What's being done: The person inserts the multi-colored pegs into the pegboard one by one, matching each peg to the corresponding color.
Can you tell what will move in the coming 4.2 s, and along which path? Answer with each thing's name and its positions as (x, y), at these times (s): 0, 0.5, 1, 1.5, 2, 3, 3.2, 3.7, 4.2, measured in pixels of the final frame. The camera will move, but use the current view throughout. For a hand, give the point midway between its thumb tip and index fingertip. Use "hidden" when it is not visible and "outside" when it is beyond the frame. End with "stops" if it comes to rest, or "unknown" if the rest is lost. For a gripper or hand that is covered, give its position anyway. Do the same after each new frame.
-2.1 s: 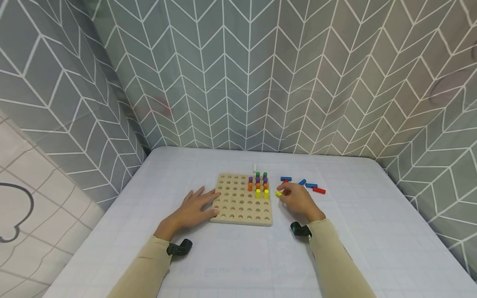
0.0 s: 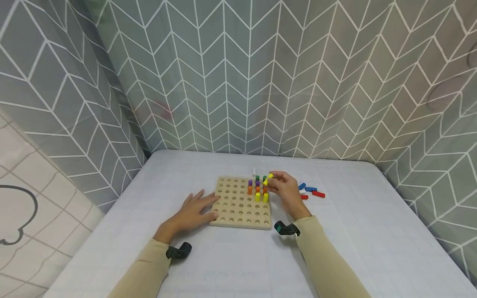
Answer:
yellow peg: (268, 179) (264, 177) (259, 181) (255, 185) (253, 188) (251, 193) stops
right hand: (268, 176) (264, 175) (258, 179) (254, 184) (251, 187) (250, 192) stops

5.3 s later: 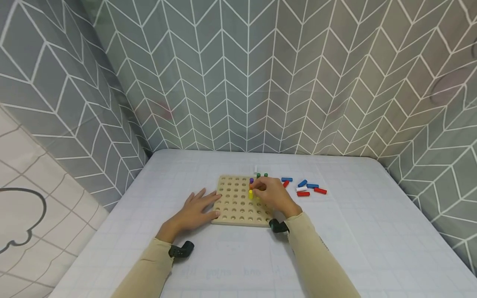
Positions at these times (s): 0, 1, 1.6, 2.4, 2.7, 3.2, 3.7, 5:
red peg: (320, 190) (320, 190) (320, 190) (318, 190) (318, 191) (314, 184) (305, 184) (292, 189)
right hand: (251, 191) (297, 184) (322, 181) (321, 190) (320, 192) (315, 183) (307, 181) (292, 187)

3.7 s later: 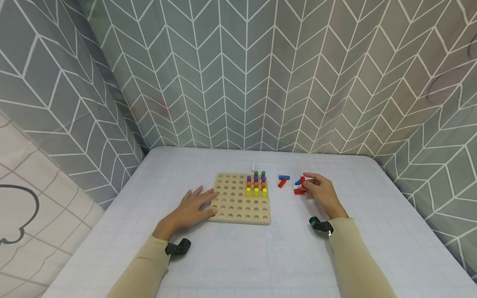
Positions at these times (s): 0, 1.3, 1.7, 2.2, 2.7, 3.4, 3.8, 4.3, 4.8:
red peg: (303, 182) (289, 187) (280, 191) (273, 192) (268, 196) (266, 197) stops
right hand: (304, 179) (290, 185) (280, 188) (274, 191) (267, 195) stops

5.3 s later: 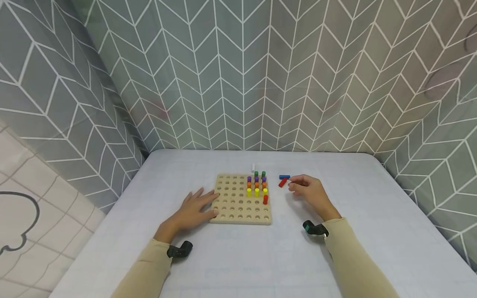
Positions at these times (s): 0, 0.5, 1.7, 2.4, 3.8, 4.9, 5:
red peg: (302, 191) (302, 191) (298, 191) (294, 187) (266, 188) (259, 195) (259, 196)
right hand: (290, 184) (307, 180) (299, 193) (294, 185) (266, 188) (258, 195) (257, 195)

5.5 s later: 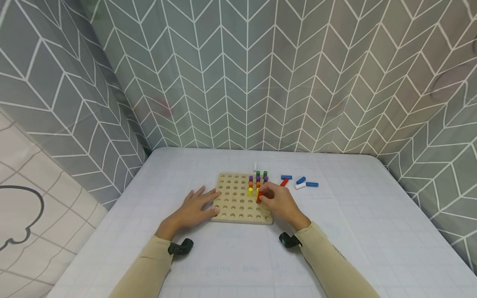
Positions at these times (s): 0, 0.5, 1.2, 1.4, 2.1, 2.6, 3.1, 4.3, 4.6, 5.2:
right hand: (258, 197) (257, 198) (258, 198) (260, 195) (285, 178) (286, 175) (285, 179) (281, 183) (279, 179) (278, 177)

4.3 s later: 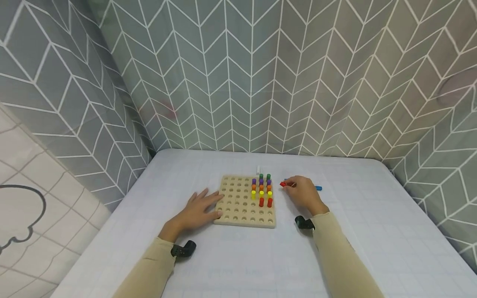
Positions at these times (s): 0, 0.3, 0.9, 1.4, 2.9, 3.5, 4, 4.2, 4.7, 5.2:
red peg: (284, 184) (283, 184) (281, 182) (273, 185) (256, 194) (254, 199) (254, 201) stops
right hand: (284, 187) (283, 183) (281, 180) (274, 183) (254, 194) (253, 199) (253, 201) (253, 201) (252, 201) (259, 193)

